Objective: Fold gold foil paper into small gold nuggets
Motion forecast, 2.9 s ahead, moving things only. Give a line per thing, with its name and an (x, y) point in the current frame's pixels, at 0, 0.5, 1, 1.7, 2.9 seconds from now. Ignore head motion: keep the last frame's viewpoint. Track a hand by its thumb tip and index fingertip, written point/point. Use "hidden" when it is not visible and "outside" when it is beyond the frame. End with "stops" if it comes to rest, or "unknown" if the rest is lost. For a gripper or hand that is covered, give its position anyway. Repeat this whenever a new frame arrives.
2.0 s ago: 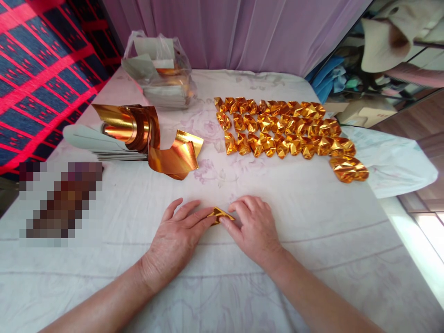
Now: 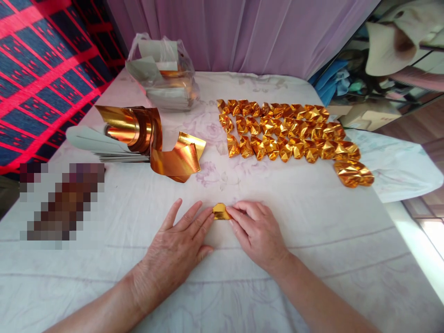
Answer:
left hand: (215, 244)/(217, 217) (215, 243)/(216, 219) (209, 233)/(214, 212) (203, 227)/(211, 225) (213, 240)/(219, 227)
right hand: (232, 218)/(225, 209) (238, 220)/(233, 219) (236, 218)/(233, 213) (231, 229)/(225, 223) (241, 228)/(226, 219)

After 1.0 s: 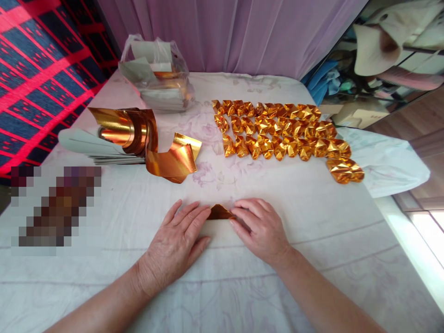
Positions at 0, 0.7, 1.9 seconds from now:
left hand: (206, 233)/(211, 212) (200, 227)/(209, 225) (211, 240)/(217, 227)
right hand: (233, 218)/(230, 213) (228, 228)/(222, 222) (238, 228)/(223, 219)

